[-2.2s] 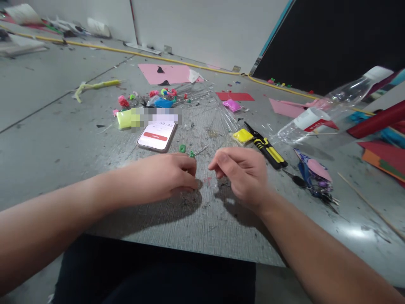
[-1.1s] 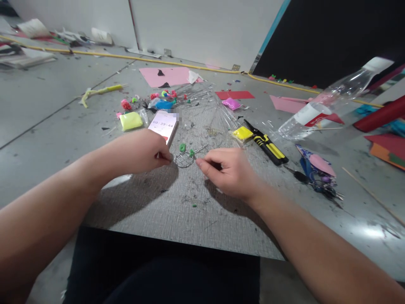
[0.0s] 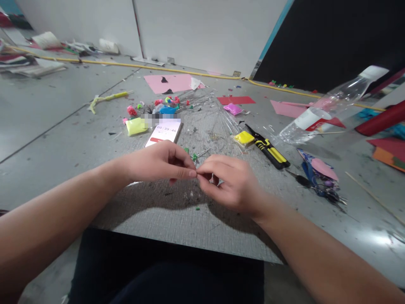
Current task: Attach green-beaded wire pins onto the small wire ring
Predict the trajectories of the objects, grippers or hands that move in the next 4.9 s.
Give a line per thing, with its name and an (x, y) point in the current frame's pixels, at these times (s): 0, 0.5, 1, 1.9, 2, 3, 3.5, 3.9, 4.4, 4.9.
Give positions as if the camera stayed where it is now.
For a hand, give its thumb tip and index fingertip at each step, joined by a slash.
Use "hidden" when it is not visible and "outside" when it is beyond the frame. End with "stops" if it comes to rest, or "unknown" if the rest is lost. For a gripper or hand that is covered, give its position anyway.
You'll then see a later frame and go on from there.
small wire pin with green bead: (197, 172) (196, 170) (195, 167) hidden hidden (198, 159) (196, 169) (193, 169) (194, 167) (196, 168)
left hand: (195, 176)/(192, 180) (194, 172)/(191, 176) (194, 170)/(190, 175) (190, 177)/(189, 181) (191, 178)/(189, 181) (195, 162)/(193, 167) (196, 170)/(194, 175) (195, 171)/(193, 176) (196, 169)/(192, 175) (197, 173)/(192, 177)
right hand: (200, 177)/(197, 182) (212, 158)/(212, 170) (198, 170)/(195, 170) (205, 158)/(211, 162) (204, 158)/(213, 161) (208, 161)/(204, 157) (202, 173)/(191, 171) (198, 173)/(188, 170) (201, 171)/(189, 168) (199, 173)/(196, 173)

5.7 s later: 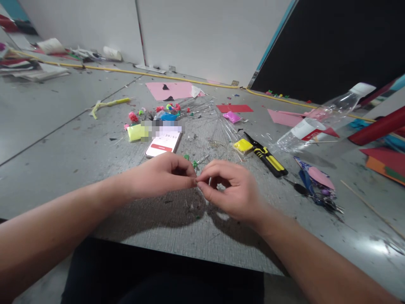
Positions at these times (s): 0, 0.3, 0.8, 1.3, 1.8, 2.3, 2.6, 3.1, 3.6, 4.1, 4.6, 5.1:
small wire pin with green bead: (197, 182) (195, 184) (196, 179) (198, 174) (199, 170) (201, 175) (203, 181) (200, 163) (201, 167) (201, 170) (199, 167) (198, 179)
left hand: (195, 186)/(191, 189) (193, 189)/(188, 191) (189, 187)/(191, 188) (191, 180)/(192, 185) (198, 170)/(194, 178) (202, 177)/(199, 185) (205, 183)/(199, 190) (202, 164)/(197, 169) (201, 169)/(196, 177) (202, 172)/(195, 178) (200, 168)/(194, 177) (196, 180)/(193, 183)
right hand: (199, 185)/(198, 188) (196, 186)/(197, 187) (216, 170)/(210, 170) (208, 180)/(210, 186) (203, 175)/(198, 176) (205, 181)/(200, 184) (206, 181)/(205, 189) (206, 170)/(194, 167) (203, 173)/(197, 172) (211, 169)/(212, 179) (201, 172)/(198, 172) (224, 147)/(223, 159)

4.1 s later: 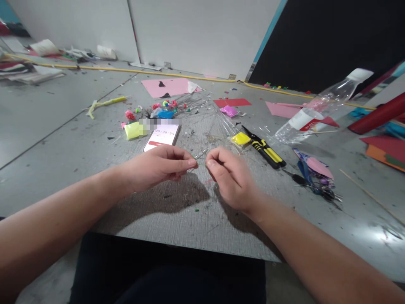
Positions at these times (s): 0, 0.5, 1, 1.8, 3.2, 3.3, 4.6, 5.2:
small wire pin with green bead: (197, 164) (196, 162) (195, 173) (195, 174) (196, 170) (196, 170) (195, 166) (195, 165)
left hand: (198, 166)/(192, 172) (197, 163)/(191, 171) (194, 174)/(190, 178) (191, 176)/(192, 180) (194, 173)/(190, 178) (194, 173)/(190, 180) (190, 169)/(183, 176) (194, 168)/(187, 175)
right hand: (208, 162)/(208, 172) (198, 166)/(195, 166) (219, 141)/(219, 152) (203, 157)/(201, 164) (201, 172)/(185, 173) (201, 173)/(186, 173) (200, 169)/(190, 167) (196, 167)/(198, 165)

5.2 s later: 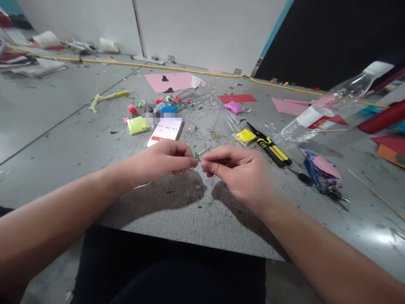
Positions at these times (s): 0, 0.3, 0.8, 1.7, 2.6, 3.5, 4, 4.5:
small wire pin with green bead: (198, 161) (198, 163) (195, 169) (196, 165) (195, 172) (196, 170) (198, 162) (194, 170)
left hand: (197, 163)/(190, 171) (198, 165)/(191, 173) (195, 168)/(190, 174) (197, 167)/(191, 175) (190, 177)/(180, 179) (196, 172)/(184, 178) (199, 166)/(187, 174) (196, 173)/(191, 177)
right hand: (200, 162)/(202, 161) (203, 160)/(199, 158) (194, 169)/(199, 171) (198, 167)/(191, 166) (190, 178)/(193, 172) (199, 171)/(195, 174) (207, 163)/(205, 167) (193, 173)/(195, 175)

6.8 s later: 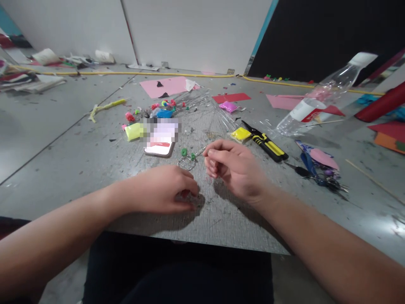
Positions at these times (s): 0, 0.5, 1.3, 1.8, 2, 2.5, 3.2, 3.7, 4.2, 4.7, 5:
left hand: (193, 206)/(195, 205) (195, 204)/(199, 211) (197, 168)/(196, 165) (195, 167)/(197, 162) (195, 169)/(200, 163) stops
right hand: (207, 152)/(206, 156) (207, 151)/(205, 152) (240, 129)/(223, 168) (200, 164)/(194, 187) (201, 164)/(195, 187) (202, 163)/(197, 188) (201, 162)/(196, 186) (202, 162)/(197, 186) (200, 161)/(197, 185) (200, 164)/(194, 186) (199, 164)/(195, 185)

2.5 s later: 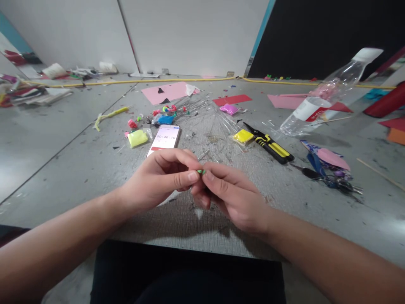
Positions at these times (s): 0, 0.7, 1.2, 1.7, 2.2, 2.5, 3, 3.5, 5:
left hand: (198, 177)/(202, 173) (200, 176)/(201, 173) (201, 177)/(202, 173) (200, 176)/(203, 171) (199, 175)/(203, 171) (200, 177)/(203, 173) (197, 176)/(206, 174) (199, 178)/(205, 177) (182, 168)/(185, 170)
right hand: (203, 171)/(199, 196) (202, 170)/(198, 195) (203, 170)/(199, 195) (201, 168)/(199, 193) (201, 171)/(196, 194) (200, 172)/(197, 193) (200, 176)/(197, 194) (216, 160)/(209, 179) (202, 169)/(201, 172)

